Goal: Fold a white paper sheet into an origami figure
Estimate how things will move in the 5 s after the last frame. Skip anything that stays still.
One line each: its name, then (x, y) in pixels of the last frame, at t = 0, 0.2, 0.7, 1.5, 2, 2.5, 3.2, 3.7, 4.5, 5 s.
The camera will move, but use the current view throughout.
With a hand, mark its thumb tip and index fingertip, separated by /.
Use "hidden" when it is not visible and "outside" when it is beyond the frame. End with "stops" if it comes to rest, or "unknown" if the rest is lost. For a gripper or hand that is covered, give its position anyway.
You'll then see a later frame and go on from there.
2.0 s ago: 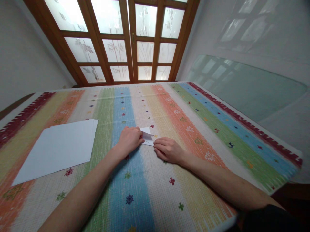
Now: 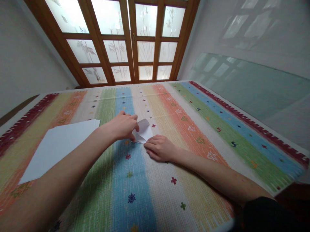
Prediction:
folded white origami paper: (143, 132) (142, 133) (141, 131) (146, 128) (148, 129) (149, 135) (144, 134) (141, 132) (142, 130) (139, 132)
left hand: (132, 138)/(136, 133) (134, 129)/(132, 129) (138, 124)/(136, 117) (144, 142)/(144, 144) (139, 146)/(141, 147) (143, 140)/(139, 144) (137, 134)/(135, 140) (139, 136)/(137, 116) (142, 129)/(142, 117) (139, 123)/(140, 114)
right hand: (147, 152)/(146, 151) (147, 152)/(147, 151) (147, 151)/(146, 149) (147, 154)/(147, 150) (146, 154)/(148, 152) (146, 153)/(148, 151) (144, 151)/(144, 147) (144, 151)/(141, 143) (144, 152)/(141, 146) (143, 152)/(141, 146)

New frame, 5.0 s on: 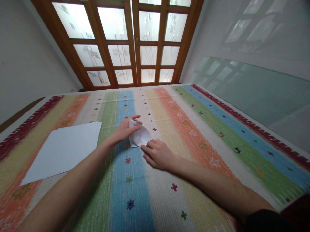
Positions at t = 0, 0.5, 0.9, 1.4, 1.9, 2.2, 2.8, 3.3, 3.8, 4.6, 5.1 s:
left hand: (140, 126)/(141, 117) (136, 125)/(135, 125) (133, 123)/(139, 123) (132, 122)/(139, 123) (134, 121)/(138, 121) (135, 123)/(136, 124) (132, 124)/(137, 125) (135, 123)/(138, 123) (139, 132)/(135, 126) (139, 135)/(135, 134) (137, 137)/(135, 135)
right hand: (143, 156)/(142, 150) (142, 155)/(140, 145) (142, 155)/(139, 142) stops

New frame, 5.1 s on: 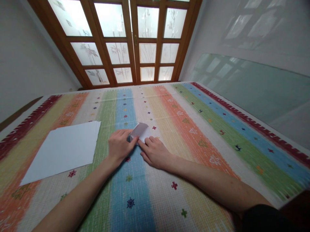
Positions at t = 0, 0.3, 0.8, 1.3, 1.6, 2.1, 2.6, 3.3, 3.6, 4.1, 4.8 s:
folded white origami paper: (140, 133) (141, 133) (142, 133) (141, 134) (142, 135) (141, 135) (141, 139) (134, 143) stops
left hand: (137, 136)/(134, 134) (136, 136)/(129, 136) (137, 139)/(130, 141) (136, 140)/(129, 144) (134, 140)/(129, 145) (137, 157)/(139, 145) (135, 155)/(136, 144) (124, 168)/(135, 160) (126, 168)/(135, 161) (126, 171)/(135, 163) (130, 173)/(137, 162)
right hand: (140, 154)/(138, 141) (140, 154)/(138, 140) (140, 154)/(139, 143) (140, 154)/(138, 143) (140, 154)/(139, 145) (147, 153)/(140, 148) (149, 142)/(147, 146) (138, 150)/(140, 151) (141, 147)/(141, 148) (136, 149)/(138, 149) (137, 150)/(140, 150)

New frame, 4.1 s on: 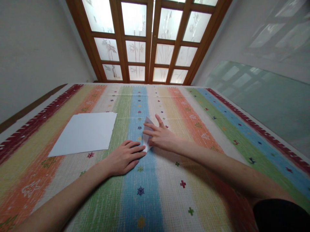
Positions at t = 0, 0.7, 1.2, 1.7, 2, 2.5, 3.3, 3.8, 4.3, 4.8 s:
left hand: (138, 161)/(147, 156) (142, 164)/(149, 155) (139, 163)/(147, 158) (142, 168)/(150, 153) (143, 169)/(149, 154) (143, 169)/(149, 155) (144, 170)/(149, 156) (144, 170)/(150, 155) (144, 165)/(150, 155) (152, 123)/(154, 123)
right hand: (149, 143)/(150, 144) (150, 144)/(152, 145) (148, 143)/(150, 143) (146, 143)/(147, 143) (148, 141)/(143, 140) (147, 139)/(148, 115) (147, 136)/(146, 119) (147, 133)/(145, 121) (150, 134)/(146, 127) (151, 134)/(150, 131)

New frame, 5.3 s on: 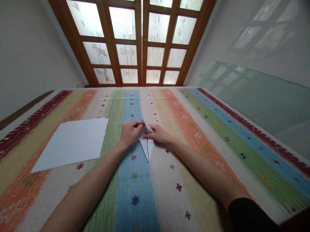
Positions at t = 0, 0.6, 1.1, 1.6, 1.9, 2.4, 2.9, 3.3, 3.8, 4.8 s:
folded white origami paper: (147, 141) (148, 140) (148, 141) (147, 141) (147, 142) (145, 146) (145, 148) stops
left hand: (143, 124)/(145, 126) (143, 123)/(144, 127) (145, 124)/(143, 120) (145, 123)/(145, 125) (145, 123)/(147, 126) (147, 124)/(148, 126) (148, 125)/(148, 129) stops
right hand: (144, 138)/(143, 135) (154, 123)/(146, 126) (146, 129)/(146, 125) (146, 128)/(148, 126) (148, 125)/(149, 122) (149, 127)/(149, 124) (148, 126)/(151, 127) (146, 126)/(149, 123) stops

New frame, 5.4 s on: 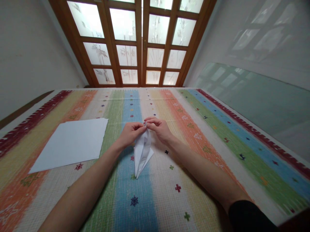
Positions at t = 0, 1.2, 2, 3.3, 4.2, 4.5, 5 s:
folded white origami paper: (143, 150) (147, 148) (146, 147) (143, 147) (142, 152) (139, 152) (134, 145)
left hand: (148, 128)/(146, 133) (143, 126)/(141, 130) (141, 121)/(142, 126) (140, 120)/(143, 124) (144, 144)/(147, 141) (142, 137)/(147, 140) (140, 147)/(134, 123)
right hand: (146, 125)/(146, 125) (143, 128)/(145, 130) (144, 126)/(145, 129) (141, 134)/(141, 135) (144, 143)/(144, 140) (142, 139)/(144, 140) (139, 143)/(139, 136)

